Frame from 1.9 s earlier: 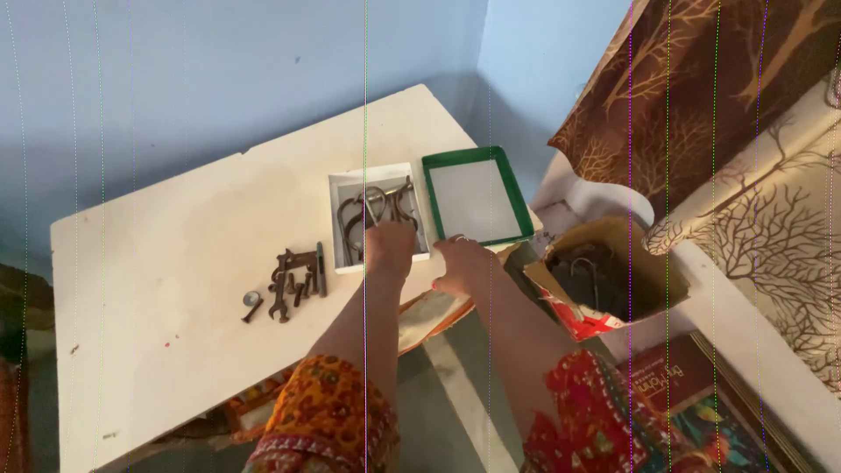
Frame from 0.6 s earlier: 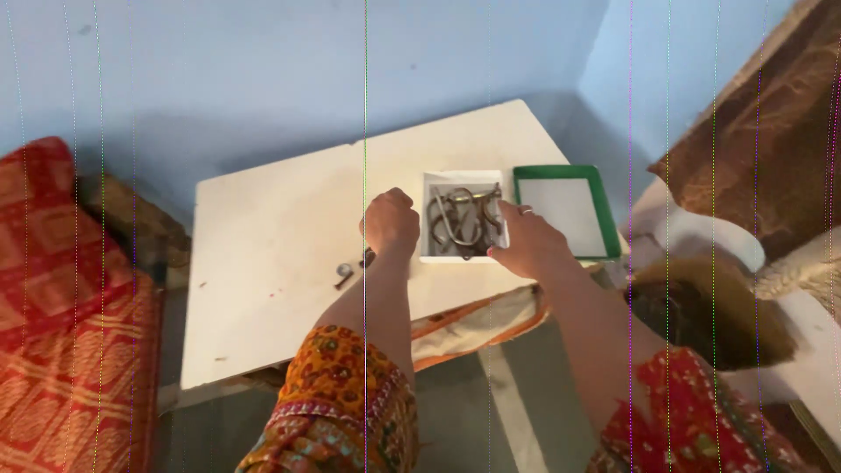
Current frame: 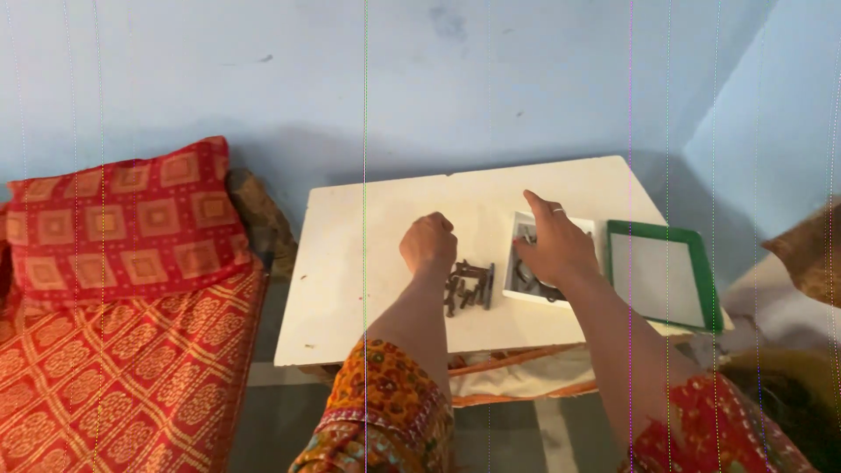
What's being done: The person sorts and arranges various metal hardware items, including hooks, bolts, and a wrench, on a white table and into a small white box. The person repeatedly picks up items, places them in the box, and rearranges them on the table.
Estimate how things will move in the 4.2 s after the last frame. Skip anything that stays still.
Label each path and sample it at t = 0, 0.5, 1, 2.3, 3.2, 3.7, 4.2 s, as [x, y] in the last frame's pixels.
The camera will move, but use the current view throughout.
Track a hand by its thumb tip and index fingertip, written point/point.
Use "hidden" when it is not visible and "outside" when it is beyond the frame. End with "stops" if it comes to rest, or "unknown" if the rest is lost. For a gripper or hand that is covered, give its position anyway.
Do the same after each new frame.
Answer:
small dark wrench: [451, 296] hidden hidden [503, 235] [593, 228] [599, 231] [618, 243]
left hand: [441, 233]/[448, 229] [469, 265]/[466, 262] [489, 293]/[478, 273] [507, 250]/[498, 244] [608, 232]/[597, 238] [608, 234]/[593, 228] [630, 252]/[607, 238]
right hand: [516, 243]/[530, 191] [493, 258]/[507, 213] [504, 287]/[504, 249] [525, 253]/[540, 232] [619, 261]/[622, 251] [621, 264]/[626, 264] [629, 270]/[650, 263]

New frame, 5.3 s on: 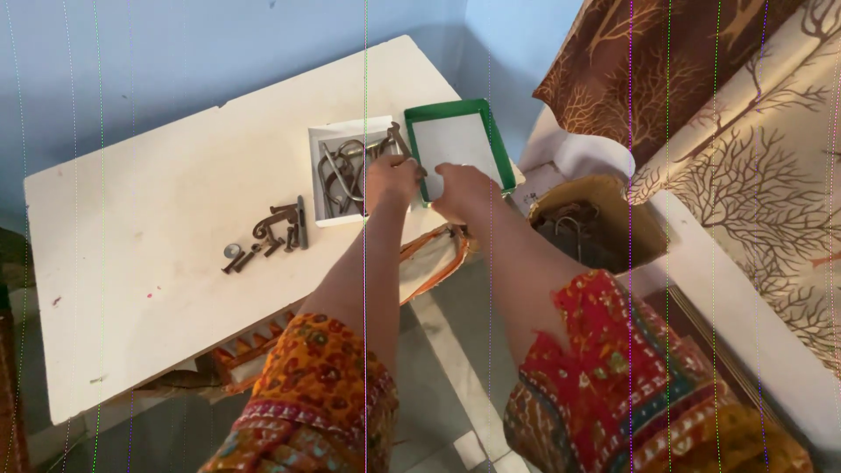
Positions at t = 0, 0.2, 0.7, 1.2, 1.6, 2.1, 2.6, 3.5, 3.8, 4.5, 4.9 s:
small dark wrench: [402, 146] [394, 166] [381, 155] [412, 163] [402, 155] [388, 144] [411, 154] [418, 155] [422, 160] stops
left hand: [415, 166]/[416, 170] [400, 170]/[385, 160] [399, 185]/[394, 166] [403, 186]/[405, 175] [358, 175]/[360, 170] [392, 165]/[393, 164] [401, 178]/[404, 175] [417, 200]/[415, 185] [414, 211]/[410, 205] [407, 223]/[408, 211] [375, 194]/[382, 183]
right hand: [438, 206]/[440, 168] [437, 218]/[440, 177] [432, 225]/[434, 187] [429, 227]/[431, 187] [435, 218]/[435, 181] [427, 217]/[424, 179] [427, 221]/[427, 180] [428, 222]/[431, 183] [427, 220]/[429, 179] [426, 203]/[427, 167] [431, 196]/[427, 175]

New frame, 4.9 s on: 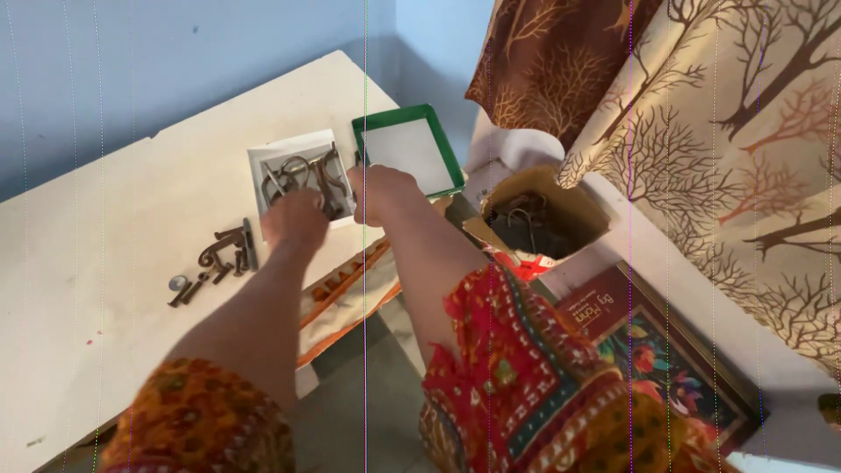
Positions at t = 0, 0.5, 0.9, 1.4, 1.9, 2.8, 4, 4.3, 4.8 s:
left hand: [311, 212]/[319, 199] [220, 275]/[199, 272] [232, 279]/[212, 250] [251, 274]/[246, 260] [232, 265]/[230, 258] [307, 184]/[308, 188] [316, 180]/[321, 186] [295, 200]/[289, 195] [332, 187]/[333, 181]
right hand: [367, 207]/[360, 186] [344, 223]/[324, 186] [304, 235]/[294, 213] [306, 241]/[285, 209] [312, 235]/[288, 209] [315, 209]/[315, 189] [383, 180]/[377, 164] [381, 187]/[380, 165] [374, 189]/[370, 158]

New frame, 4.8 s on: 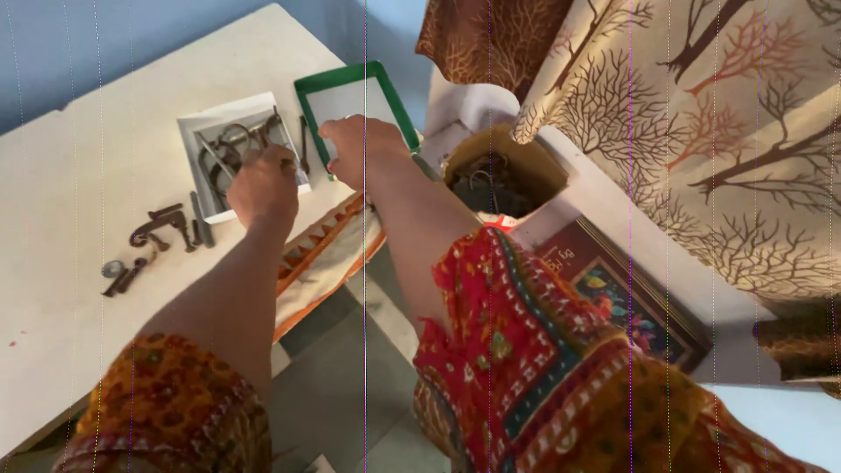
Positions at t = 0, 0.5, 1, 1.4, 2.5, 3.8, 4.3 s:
green cardboard box lid: [355, 112] [355, 112] [355, 112] [368, 148] [358, 302] stops
left hand: [289, 167]/[290, 160] [278, 183]/[279, 183] [281, 186]/[287, 181] [304, 198]/[307, 197] [273, 182]/[284, 178] [299, 193]/[299, 181] [292, 182]/[279, 171]
right hand: [335, 167]/[328, 133] [336, 177]/[321, 141] [333, 215]/[305, 176] [326, 205]/[327, 195] [325, 208]/[309, 169] [330, 209]/[336, 195] [324, 209]/[326, 193]

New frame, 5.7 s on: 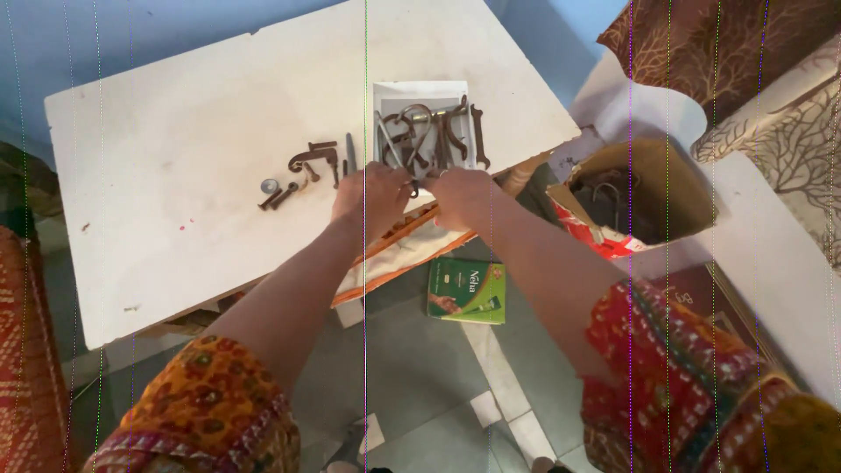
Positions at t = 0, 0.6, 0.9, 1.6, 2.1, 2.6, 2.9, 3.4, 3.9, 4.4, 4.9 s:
silver J-shaped hook: [390, 143] [390, 143] [390, 143] [390, 143] [390, 143] [390, 143] [390, 143] [405, 102] [383, 90] [349, 122] [391, 112]
rusty curved pipe clamp: hidden hidden hidden hidden hidden hidden hidden [439, 126] [439, 126] [439, 126] [413, 125]
left hand: [408, 187]/[408, 178] [357, 159]/[354, 159] [311, 175]/[308, 169] [337, 186]/[339, 164] [340, 186]/[331, 177] [335, 190]/[339, 179] [405, 168]/[401, 151] [404, 156]/[386, 114] [369, 113]/[356, 109] [310, 149]/[306, 140] [390, 146]/[386, 112]
right hand: [444, 223]/[429, 187] [425, 217]/[406, 158] [418, 217]/[401, 160] [430, 216]/[392, 163] [436, 213]/[407, 162] [428, 198]/[416, 162] [436, 174]/[440, 132] [442, 173]/[438, 135] [442, 170]/[435, 145] [438, 163]/[443, 133] [427, 145]/[439, 95]

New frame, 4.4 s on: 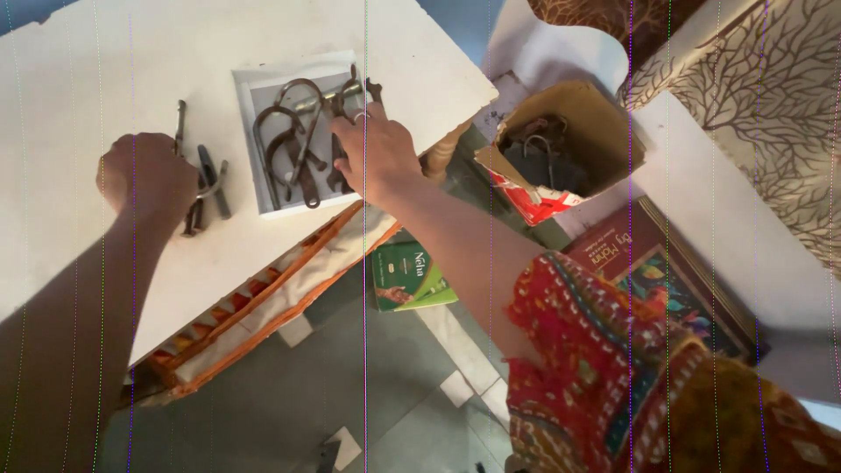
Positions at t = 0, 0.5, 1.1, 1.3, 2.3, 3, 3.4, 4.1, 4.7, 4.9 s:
silver J-shaped hook: [180, 147] [198, 143] stops
rusty curved pipe clamp: [273, 158] [259, 146] [247, 136] [239, 142] [178, 174] stops
tangled metal hook and clamp: [304, 147] [304, 147] [304, 147] [304, 147] [304, 147] [297, 128] [297, 131] [225, 116] [135, 144] [144, 136]
rusty brown wrench: [328, 144] [328, 144] [328, 144] [328, 144] [338, 120] [335, 128] [335, 134] [339, 138] [328, 137] [329, 139]
left hand: [181, 170]/[175, 159] [282, 151]/[268, 109] [239, 129]/[239, 119] [225, 132]/[228, 117] [348, 161]/[307, 146] [312, 168]/[275, 133] [285, 157]/[275, 144] [210, 119]/[206, 117] [155, 140]/[153, 144] [154, 140]/[151, 147]
right hand: [341, 163]/[338, 127] [323, 144]/[325, 81] [358, 133]/[351, 87] [350, 114]/[348, 81] [360, 152]/[351, 126] [358, 156]/[353, 145] [352, 141]/[355, 133] [344, 127]/[353, 126] [331, 135]/[342, 134] [332, 140]/[335, 129]

